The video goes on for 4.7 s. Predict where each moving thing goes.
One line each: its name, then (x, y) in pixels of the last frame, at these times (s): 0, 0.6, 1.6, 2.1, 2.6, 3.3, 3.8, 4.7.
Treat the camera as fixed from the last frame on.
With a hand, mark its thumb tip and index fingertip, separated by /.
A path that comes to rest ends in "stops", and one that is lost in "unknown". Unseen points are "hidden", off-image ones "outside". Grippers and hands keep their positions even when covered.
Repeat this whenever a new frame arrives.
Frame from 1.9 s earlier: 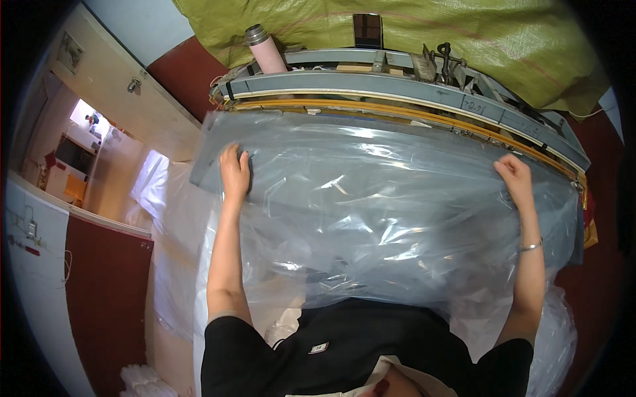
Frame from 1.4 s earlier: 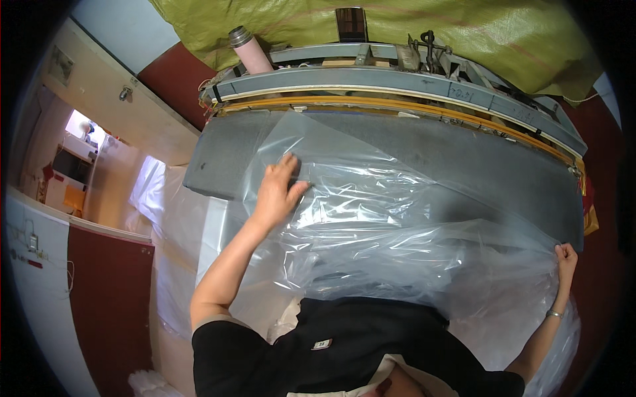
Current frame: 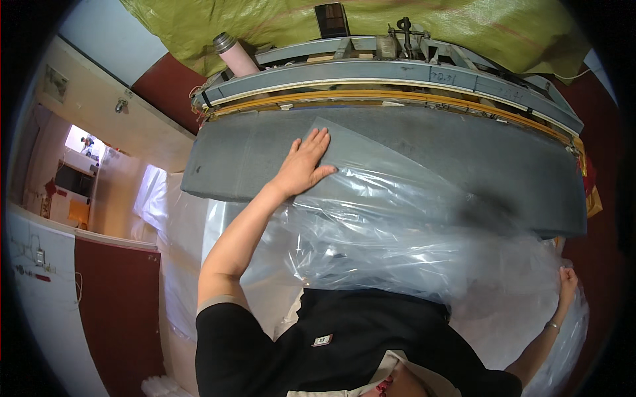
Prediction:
clear plastic sheet: (402, 228) (415, 208) (393, 201) (398, 206) (385, 211) (386, 205) (390, 197) (375, 168)
left hand: (335, 172)/(327, 137) (293, 107)/(294, 110) (230, 114)/(231, 116) (265, 142)/(262, 141) (377, 175)/(378, 170) (184, 191)/(181, 192) (241, 159)/(228, 144) (222, 225)/(222, 220)
right hand: (563, 269)/(564, 276) (586, 215)/(585, 216) (547, 129)/(548, 130) (556, 220)/(558, 229) (427, 164)/(424, 115) (551, 120)/(547, 120) (578, 193)/(580, 198) (584, 144)/(586, 142)

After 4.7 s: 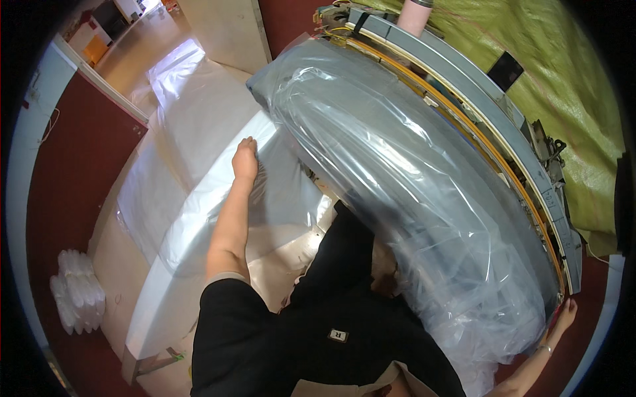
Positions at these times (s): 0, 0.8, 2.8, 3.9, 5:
clear plastic sheet: (199, 159) (190, 167) (308, 41) (487, 289) (482, 297)
left hand: (251, 149)/(253, 143) (242, 169)/(235, 159) (90, 252)/(80, 242) (547, 228)/(544, 224) (461, 205)/(460, 197)
right hand: (570, 299)/(572, 299) (571, 245)/(573, 241) (610, 151)/(606, 137) (555, 257)/(547, 248) (543, 332)/(541, 338)

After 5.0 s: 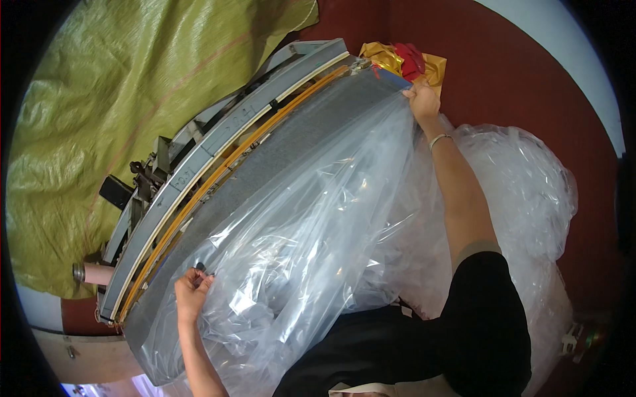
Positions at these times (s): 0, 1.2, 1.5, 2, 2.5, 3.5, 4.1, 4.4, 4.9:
clear plastic sheet: (308, 248) (271, 315) (299, 285) (268, 302) (272, 297) (261, 277) (248, 261) (247, 264) (213, 320)
left hand: (211, 279)/(204, 281) (168, 368)/(160, 365) (163, 342)/(162, 339) (181, 329)/(167, 319) (172, 316)/(173, 319) (123, 307)/(129, 310) (129, 302)/(132, 306) (129, 304)/(129, 306) (132, 352)/(131, 354)
right hand: (407, 89)/(415, 90) (405, 77)/(410, 76) (410, 77)/(415, 77) (409, 77)/(414, 74) (408, 76)/(413, 73) (366, 67)/(371, 66) (336, 74)/(342, 74) (347, 69)/(349, 69) (194, 202)/(194, 195)

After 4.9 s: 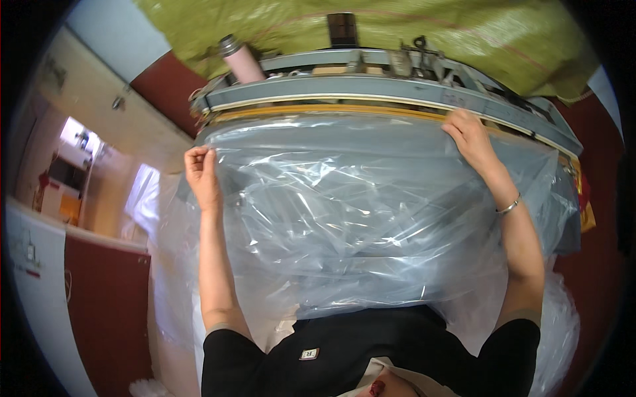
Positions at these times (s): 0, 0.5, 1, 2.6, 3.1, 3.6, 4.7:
clear plastic sheet: (358, 213) (376, 234) (369, 232) (396, 209) (401, 197) (410, 212) (398, 225)
left hand: (210, 152)/(206, 152) (277, 200)/(257, 174) (251, 182)/(242, 157) (241, 114)/(241, 118) (238, 112)/(236, 113) (226, 144)/(224, 143) (170, 180)/(169, 159)
right hand: (448, 121)/(452, 118) (542, 197)/(548, 204) (544, 197)/(548, 204) (544, 152)/(545, 155) (551, 151)/(551, 154) (586, 205)/(591, 204) (496, 127)/(491, 106)

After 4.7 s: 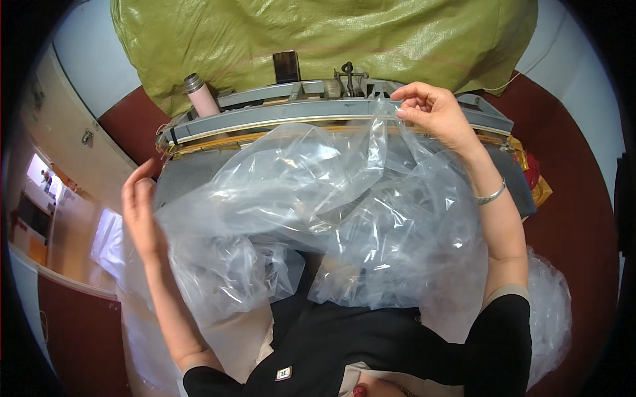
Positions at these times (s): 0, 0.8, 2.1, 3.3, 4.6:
clear plastic sheet: (338, 208) (368, 215) (309, 240) (395, 235) (343, 240)
left hand: (144, 192)/(142, 175) (375, 121)/(370, 119) (91, 191)/(89, 190) (441, 290)/(447, 265) (163, 250)/(166, 241)
right hand: (401, 112)/(395, 98) (418, 112)/(404, 93) (527, 189)/(523, 191) (517, 178)/(519, 183) (522, 179)/(524, 183)

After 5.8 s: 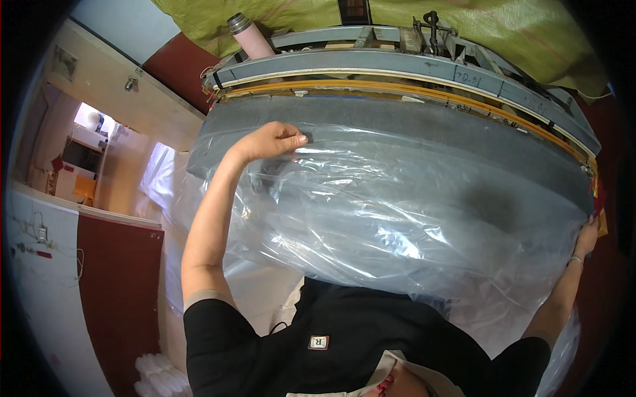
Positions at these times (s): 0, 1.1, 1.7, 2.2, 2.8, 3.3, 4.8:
clear plastic sheet: (393, 223) (422, 199) (426, 179) (406, 183) (366, 214) (422, 248) (466, 260)
left hand: (305, 141)/(299, 144) (242, 96)/(245, 103) (250, 90)/(249, 96) (249, 93)/(246, 93) (224, 172)/(223, 168) (269, 212)/(265, 207) (421, 338)/(423, 346)
right hand: (592, 216)/(596, 217) (600, 195)/(601, 195) (575, 154)/(576, 158) (579, 149)/(582, 151) (330, 125)/(341, 123) (598, 233)/(598, 239) (593, 226)/(594, 230)

